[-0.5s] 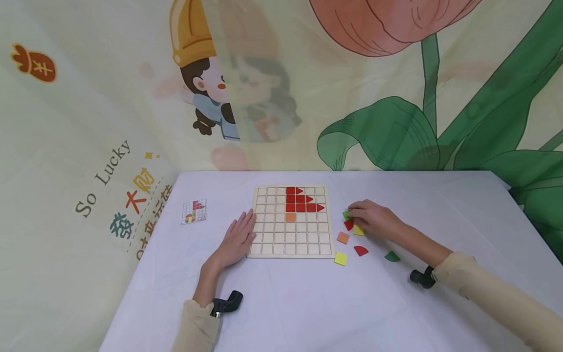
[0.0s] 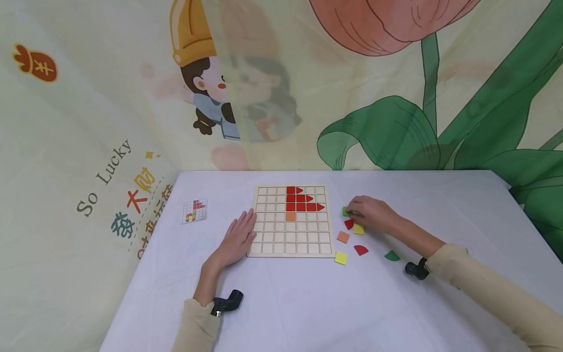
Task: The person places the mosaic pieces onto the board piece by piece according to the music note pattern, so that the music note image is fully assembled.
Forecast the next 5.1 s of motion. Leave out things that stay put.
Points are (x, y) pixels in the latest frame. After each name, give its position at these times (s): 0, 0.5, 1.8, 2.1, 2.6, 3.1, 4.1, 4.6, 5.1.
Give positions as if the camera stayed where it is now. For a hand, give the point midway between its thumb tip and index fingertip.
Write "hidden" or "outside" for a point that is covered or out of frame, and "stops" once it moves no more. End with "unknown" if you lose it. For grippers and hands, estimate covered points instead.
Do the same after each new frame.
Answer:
green square tile: (347, 212) (297, 224) (289, 228) stops
orange square tile: (343, 237) (343, 237) (343, 237) (343, 237) (343, 237) (342, 239) (288, 239) stops
right hand: (346, 216) (297, 229) (289, 234) (303, 227) (344, 246) (343, 249) (288, 243) (287, 243) (295, 248)

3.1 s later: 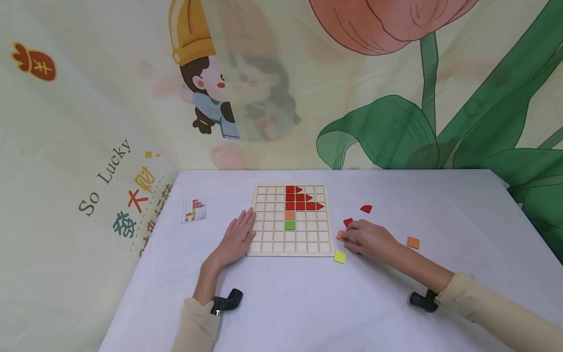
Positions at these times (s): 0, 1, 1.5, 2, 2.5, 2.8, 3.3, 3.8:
orange square tile: (341, 236) (289, 236) stops
right hand: (342, 246) (288, 240) (288, 240) (295, 245) (339, 267) (349, 254) (349, 231) (347, 230)

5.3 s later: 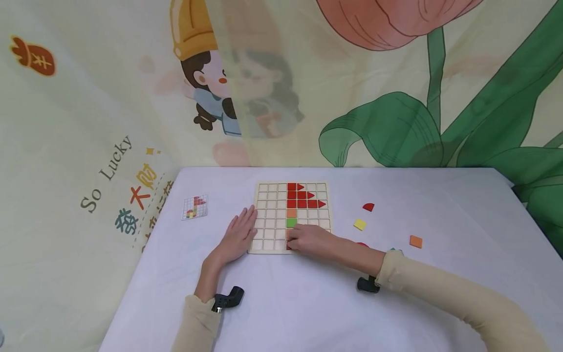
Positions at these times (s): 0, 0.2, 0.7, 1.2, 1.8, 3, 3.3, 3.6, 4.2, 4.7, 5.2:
yellow square tile: (360, 224) (360, 224) (360, 224) (360, 224) (360, 224) (332, 225) (290, 237) (279, 244) stops
right hand: (289, 250) (289, 250) (294, 256) (345, 260) (369, 250) (330, 231) (290, 241) (280, 248) (278, 251) (279, 251) (341, 253)

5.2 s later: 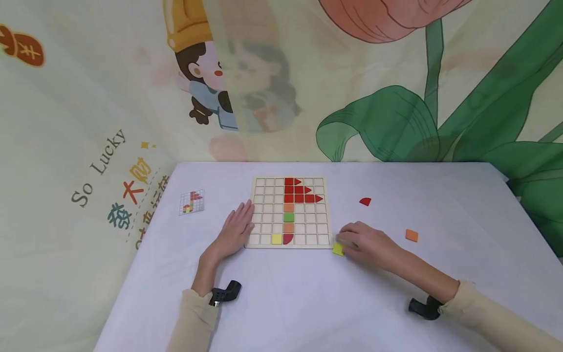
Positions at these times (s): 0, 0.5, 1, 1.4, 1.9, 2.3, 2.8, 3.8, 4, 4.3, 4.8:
yellow square tile: (338, 248) (338, 248) (337, 250) (332, 248) (282, 229) (276, 229) stops
right hand: (338, 248) (341, 258) (340, 260) (331, 253) (281, 235) (275, 233) (274, 233) (349, 258) (365, 258) (368, 233) (363, 211)

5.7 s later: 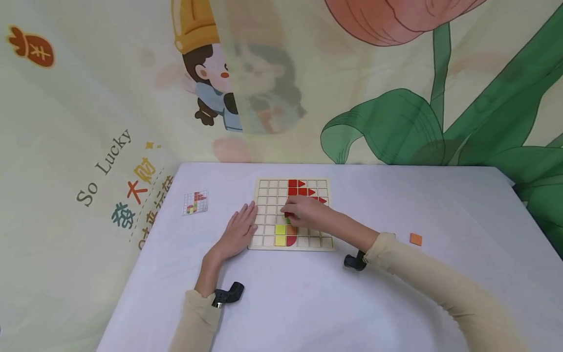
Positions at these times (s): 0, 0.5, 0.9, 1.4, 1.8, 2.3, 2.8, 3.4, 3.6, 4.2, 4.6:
red quarter-circle tile: (289, 214) (270, 231) (268, 232) (268, 231) (273, 220) (284, 213) (281, 219) stops
right hand: (284, 218) (269, 228) (264, 236) (262, 235) (267, 224) (278, 215) (274, 222) (275, 223) (281, 225) (378, 250) (376, 252)

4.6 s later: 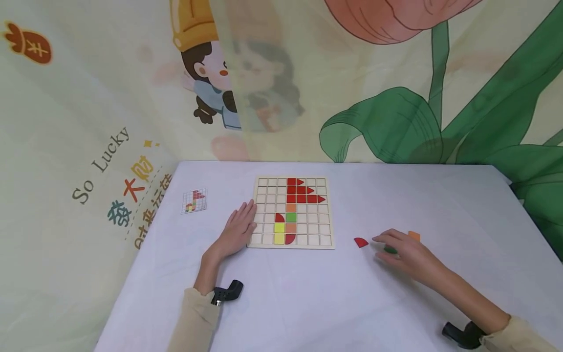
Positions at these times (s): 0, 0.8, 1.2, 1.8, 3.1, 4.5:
red quarter-circle tile: (361, 242) (358, 241) (312, 224) (268, 217) stops
orange square tile: (414, 236) (414, 236) (414, 236) (414, 236) (414, 236) (376, 227)
right hand: (375, 250) (355, 244) (311, 229) (265, 222) (330, 257) (377, 237)

